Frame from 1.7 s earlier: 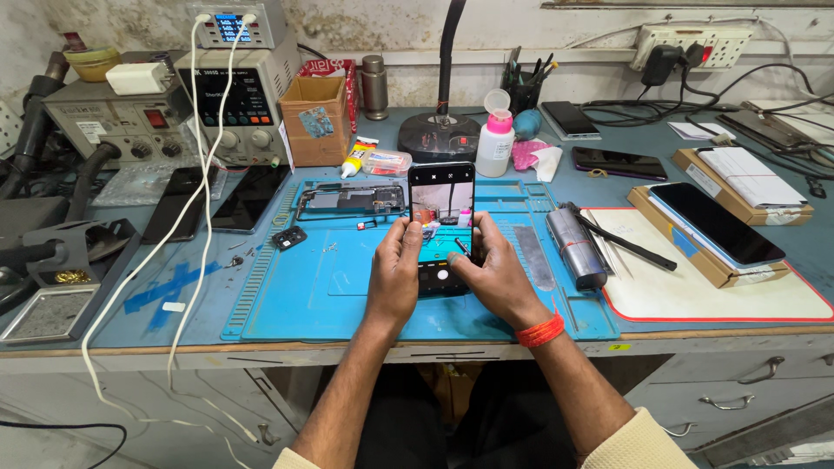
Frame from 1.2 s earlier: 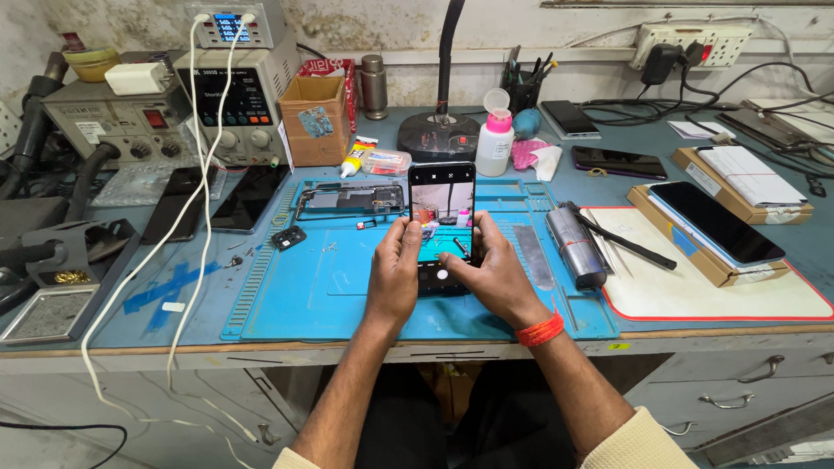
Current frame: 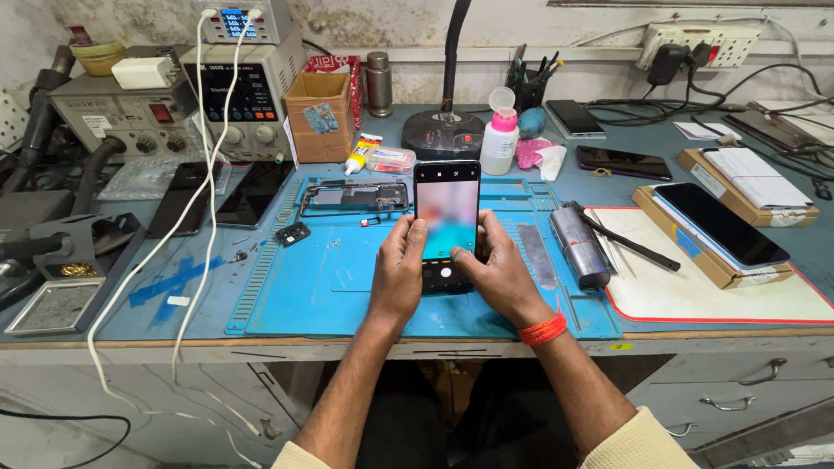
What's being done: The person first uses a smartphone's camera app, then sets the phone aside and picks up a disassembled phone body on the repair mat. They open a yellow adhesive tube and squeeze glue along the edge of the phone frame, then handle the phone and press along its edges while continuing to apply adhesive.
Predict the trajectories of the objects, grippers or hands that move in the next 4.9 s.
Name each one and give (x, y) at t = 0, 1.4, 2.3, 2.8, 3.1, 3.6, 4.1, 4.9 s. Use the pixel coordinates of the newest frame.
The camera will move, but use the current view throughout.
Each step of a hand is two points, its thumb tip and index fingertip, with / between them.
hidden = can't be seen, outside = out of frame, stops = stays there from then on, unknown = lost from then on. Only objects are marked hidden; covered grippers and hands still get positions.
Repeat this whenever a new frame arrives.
right hand: (453, 250)/(460, 231) (449, 253)/(457, 227) (450, 252)/(460, 230) (440, 258)/(455, 227) (439, 260)/(456, 230) (437, 259)/(455, 229) (435, 265)/(453, 224) (465, 240)/(457, 225)

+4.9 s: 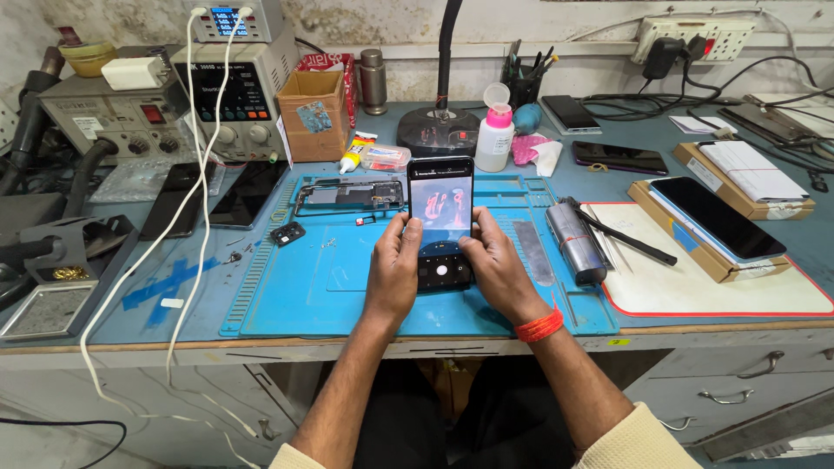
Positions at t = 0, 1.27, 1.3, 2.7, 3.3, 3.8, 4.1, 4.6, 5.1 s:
black smartphone with exposed back: (440, 224) (441, 225) (440, 225) (440, 224) (435, 223) (424, 238) (418, 242) stops
left hand: (416, 219)/(430, 227) (416, 219)/(427, 229) (416, 219)/(427, 229) (416, 219)/(432, 226) (411, 221)/(422, 213) (392, 228)/(398, 214) (385, 231)/(384, 214) (380, 228)/(376, 210) (378, 231)/(371, 211)
right hand: (462, 238)/(454, 223) (447, 244)/(453, 226) (443, 246)/(453, 226) (451, 246)/(452, 225) (456, 239)/(460, 201) (455, 253)/(450, 202) (447, 260)/(449, 200) (448, 252)/(446, 201) (441, 257)/(446, 205)

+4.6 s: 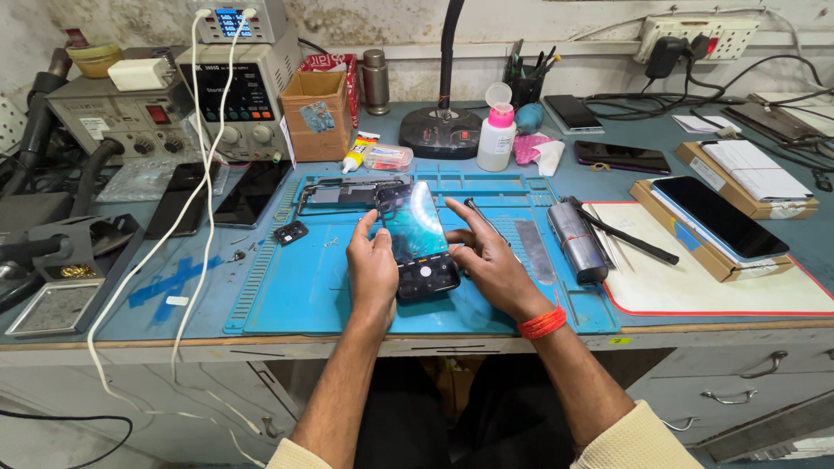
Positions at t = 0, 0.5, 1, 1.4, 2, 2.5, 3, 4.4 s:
black smartphone with exposed back: (417, 240) (415, 238) (408, 233) (404, 232) (406, 234) (412, 233) (409, 226) (443, 206)
left hand: (382, 227)/(378, 210) (380, 231)/(374, 210) (375, 230)/(365, 209) (374, 227)/(366, 209) (380, 228)/(367, 210) (386, 231)/(374, 210) (391, 228)/(385, 203) (434, 232)/(431, 188)
right hand: (450, 251)/(448, 201) (443, 256)/(448, 204) (449, 248)/(445, 208) (435, 261)/(444, 207) (437, 255)/(444, 207) (443, 249)/(447, 211) (432, 259)/(446, 207) (449, 246)/(464, 185)

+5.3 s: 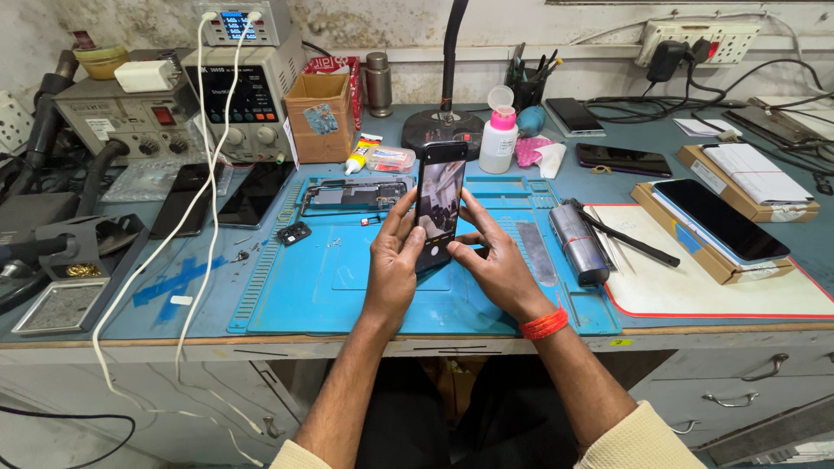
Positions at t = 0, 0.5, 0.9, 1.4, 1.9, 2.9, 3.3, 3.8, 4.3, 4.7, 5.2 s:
right hand: (449, 249)/(465, 187) (449, 248)/(465, 187) (449, 248)/(465, 185) (449, 248)/(465, 187) (448, 249)/(465, 187) (448, 249)/(465, 188) (448, 249)/(466, 189) (451, 247)/(465, 192) (498, 204)/(518, 160) (559, 207)/(600, 110) (558, 220)/(598, 124)

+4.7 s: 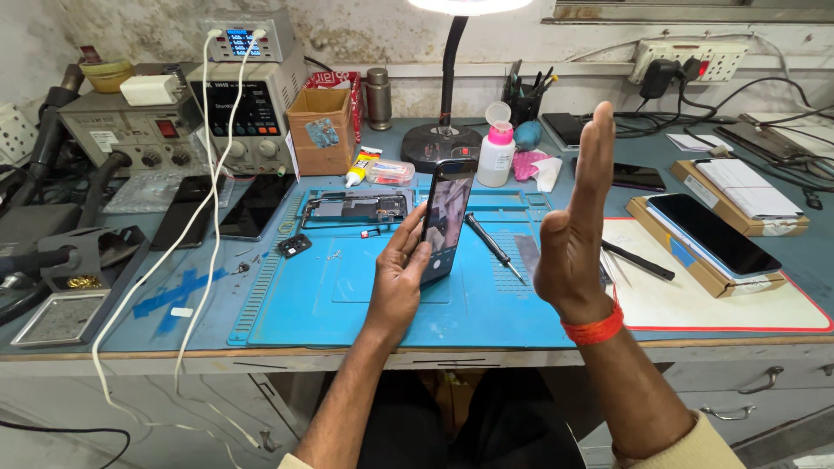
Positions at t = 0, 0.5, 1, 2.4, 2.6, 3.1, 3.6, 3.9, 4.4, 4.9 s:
black smartphone with exposed back: (446, 221) (445, 221) (446, 221) (428, 222) stops
left hand: (431, 242)/(429, 201) (429, 244)/(427, 202) (429, 243)/(427, 202) (401, 242)/(399, 207) (402, 243)/(400, 208) (402, 241)/(398, 208) (403, 242)/(399, 207) (402, 241)/(398, 207) (418, 241)/(408, 201) (420, 241)/(409, 199)
right hand: (556, 221)/(595, 128) (555, 234)/(593, 141) (507, 232)/(541, 151) (382, 154)/(403, 170) (382, 155)/(398, 168) (382, 155)/(402, 170) (382, 158)/(400, 169) (386, 160)/(401, 172) (462, 136)/(468, 101) (451, 267)/(444, 238)

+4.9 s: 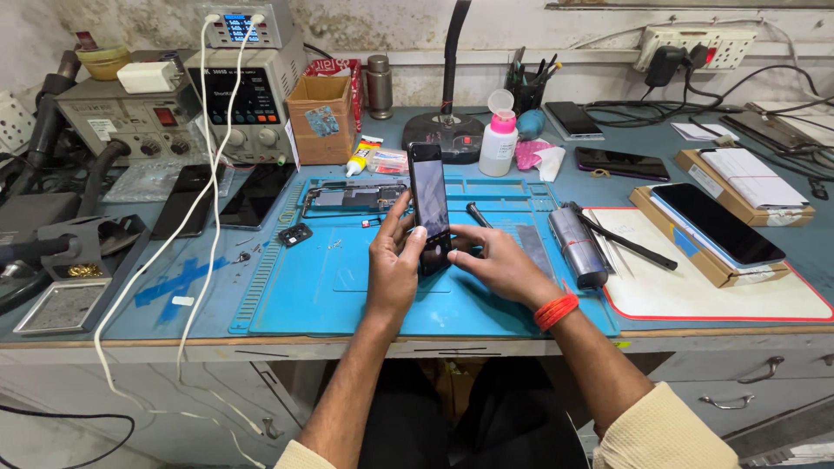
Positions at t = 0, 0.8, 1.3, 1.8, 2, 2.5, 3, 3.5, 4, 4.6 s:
black smartphone with exposed back: (430, 208) (431, 208) (432, 207) (425, 214) (429, 212) (435, 218) (434, 220) (433, 231) (438, 252) (442, 260)
left hand: (421, 231)/(410, 189) (420, 231)/(409, 189) (412, 230)/(407, 190) (428, 242)/(405, 192) (429, 236)/(408, 187) (433, 232)/(413, 187) (449, 239)/(402, 183) (471, 248)/(411, 183) (436, 233)/(465, 221) (444, 243)/(477, 239)
right hand: (452, 257)/(444, 228) (447, 258)/(443, 229) (448, 258)/(453, 220) (446, 264)/(453, 221) (450, 262)/(458, 222) (442, 279)/(462, 218) (451, 268)/(461, 223) (456, 281)/(447, 234) (472, 244)/(462, 221) (473, 243)/(469, 233)

